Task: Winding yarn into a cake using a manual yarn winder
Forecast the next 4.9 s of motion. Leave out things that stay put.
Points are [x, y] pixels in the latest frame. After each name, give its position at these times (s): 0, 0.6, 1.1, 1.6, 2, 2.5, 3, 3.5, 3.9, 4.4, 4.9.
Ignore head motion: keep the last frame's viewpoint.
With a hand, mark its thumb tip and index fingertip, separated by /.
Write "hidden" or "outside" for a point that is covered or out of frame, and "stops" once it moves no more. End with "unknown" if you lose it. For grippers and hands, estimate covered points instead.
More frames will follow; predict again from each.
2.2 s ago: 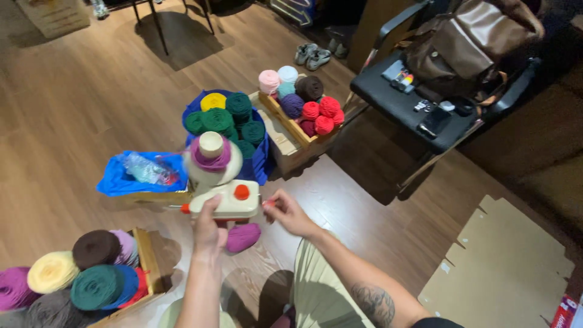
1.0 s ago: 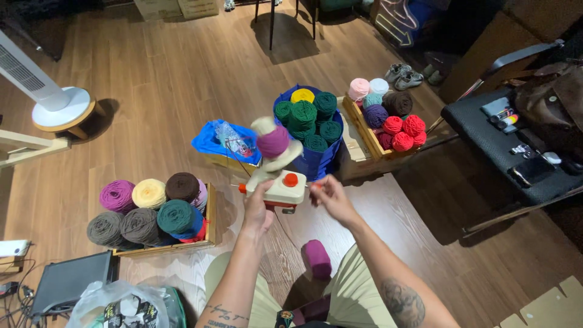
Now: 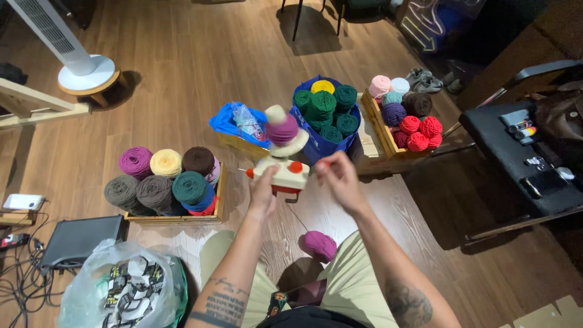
cream and red yarn winder with purple yarn cake: [282, 166] [263, 175] [243, 164] [255, 171] [250, 161] [262, 175] [259, 172] [245, 170] [251, 173] [246, 169] [244, 172]
left hand: [277, 169]/[268, 163] [260, 177]/[253, 170] [240, 165]/[229, 160] [257, 170]/[247, 165] [246, 161]/[238, 157] [260, 171]/[254, 168] [261, 170]/[251, 167] [239, 172]/[232, 167] [255, 172]/[244, 169] [242, 170]/[235, 168] [242, 169]/[231, 168]
right hand: [317, 164]/[321, 162] [300, 169]/[302, 166] [276, 191]/[279, 187] [293, 153]/[295, 149] [285, 187]/[286, 182] [306, 163]/[309, 158] [293, 174]/[295, 170] [277, 196]/[280, 192] [284, 163]/[287, 160] [284, 182]/[287, 180] [278, 192]/[280, 187]

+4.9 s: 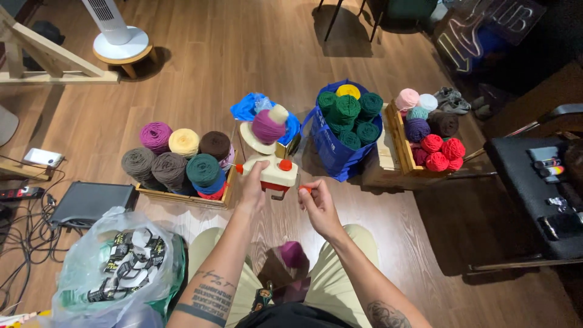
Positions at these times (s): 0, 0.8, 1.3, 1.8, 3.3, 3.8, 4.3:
cream and red yarn winder with purple yarn cake: [271, 165] [282, 172] [300, 177] [281, 161] [272, 161] [286, 170] [284, 140]
left hand: [270, 163]/[257, 160] [281, 168]/[275, 164] [304, 176]/[295, 169] [278, 159]/[272, 154] [270, 159]/[261, 154] [283, 166]/[275, 162] [284, 137]/[273, 129]
right hand: [303, 190]/[305, 186] [313, 185]/[314, 186] [344, 177]/[346, 174] [306, 197]/[309, 191] [300, 193]/[303, 189] [332, 162]/[335, 158] [313, 181]/[316, 176]

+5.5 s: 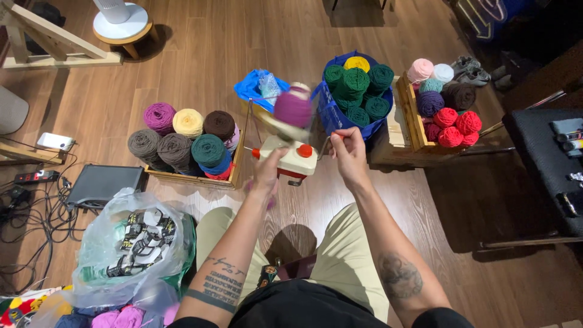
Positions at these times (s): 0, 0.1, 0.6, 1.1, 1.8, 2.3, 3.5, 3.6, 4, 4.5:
cream and red yarn winder with purple yarn cake: [290, 150] [282, 149] [288, 151] [278, 144] [274, 143] [275, 149] [272, 144] [276, 145] [273, 146] [288, 155]
left hand: [290, 152]/[279, 142] [282, 148]/[273, 141] [294, 149]/[284, 140] [280, 142]/[269, 135] [271, 143]/[262, 139] [279, 150]/[266, 140] [272, 140]/[262, 132] [275, 145]/[267, 136] [274, 143]/[265, 140] [290, 154]/[280, 147]
right hand: [334, 134]/[337, 131] [325, 145]/[329, 140] [322, 157]/[324, 158] [308, 174]/[311, 169] [302, 173]/[306, 171] [309, 169]/[313, 166] [305, 173]/[309, 169] [306, 175]/[308, 172] [308, 154]/[312, 153] [332, 138]/[336, 137]

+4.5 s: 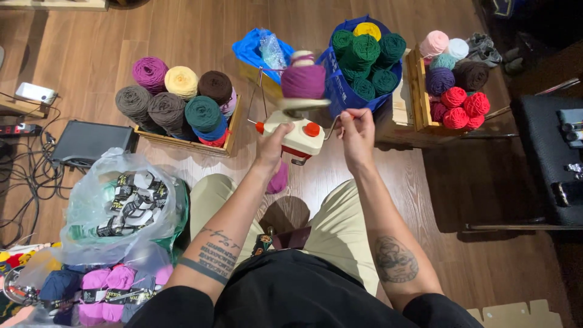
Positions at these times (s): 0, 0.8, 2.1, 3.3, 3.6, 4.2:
right hand: [344, 113]/[348, 111] [337, 108]/[340, 110] [339, 121]/[341, 121] [318, 158]/[321, 155] [338, 131]/[339, 132] [336, 144]/[336, 146]

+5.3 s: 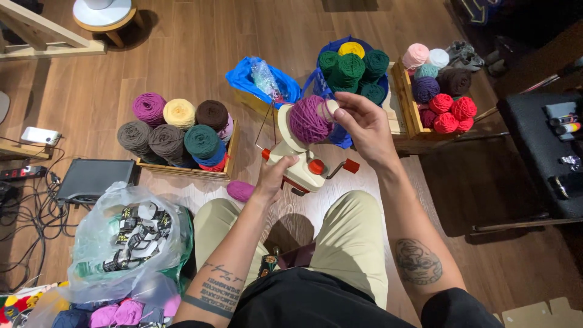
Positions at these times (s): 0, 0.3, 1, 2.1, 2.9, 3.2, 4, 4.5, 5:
cream and red yarn winder with purple yarn cake: [299, 162] [301, 162] [302, 165] [284, 146] [276, 130] [280, 130] [288, 141] [297, 142] [282, 137]
left hand: [296, 162]/[289, 149] [299, 162]/[293, 149] [301, 163]/[294, 150] [283, 144]/[272, 135] [276, 128]/[263, 117] [280, 131]/[269, 123] [287, 140]/[280, 133] [291, 134]/[284, 128] [281, 128]/[273, 121]
right hand: [334, 112]/[337, 93] [326, 120]/[336, 95] [335, 111]/[334, 97] [308, 186]/[309, 181] [306, 167]/[306, 162] [321, 141]/[319, 137] [332, 135]/[331, 134] [355, 140]/[357, 134] [317, 166]/[319, 165]

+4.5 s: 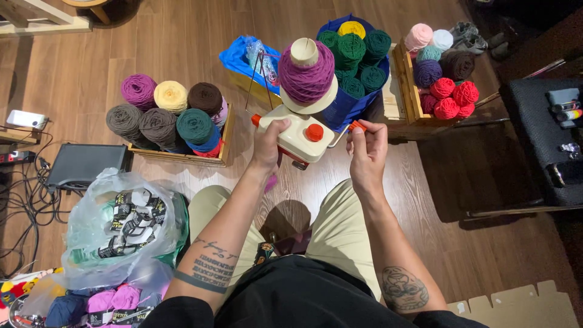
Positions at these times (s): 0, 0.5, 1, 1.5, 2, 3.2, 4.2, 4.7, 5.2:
cream and red yarn winder with purple yarn cake: [296, 128] [281, 123] [295, 139] [280, 129] [284, 119] [269, 112] [289, 125] [283, 128] [272, 124]
left hand: [290, 119]/[283, 114] [279, 113]/[272, 106] [295, 134]/[286, 125] [277, 123]/[271, 116] [283, 115]/[276, 108] [265, 119]/[255, 111] [293, 127]/[281, 109] [288, 125]/[277, 118] [268, 123]/[259, 116]
right hand: [358, 127]/[360, 121] [317, 155]/[319, 153] [350, 126]/[348, 131] [316, 146]/[316, 146] [326, 135]/[327, 129] [313, 131]/[313, 127] [330, 119]/[330, 118] [324, 133]/[322, 135] [305, 157]/[307, 153]

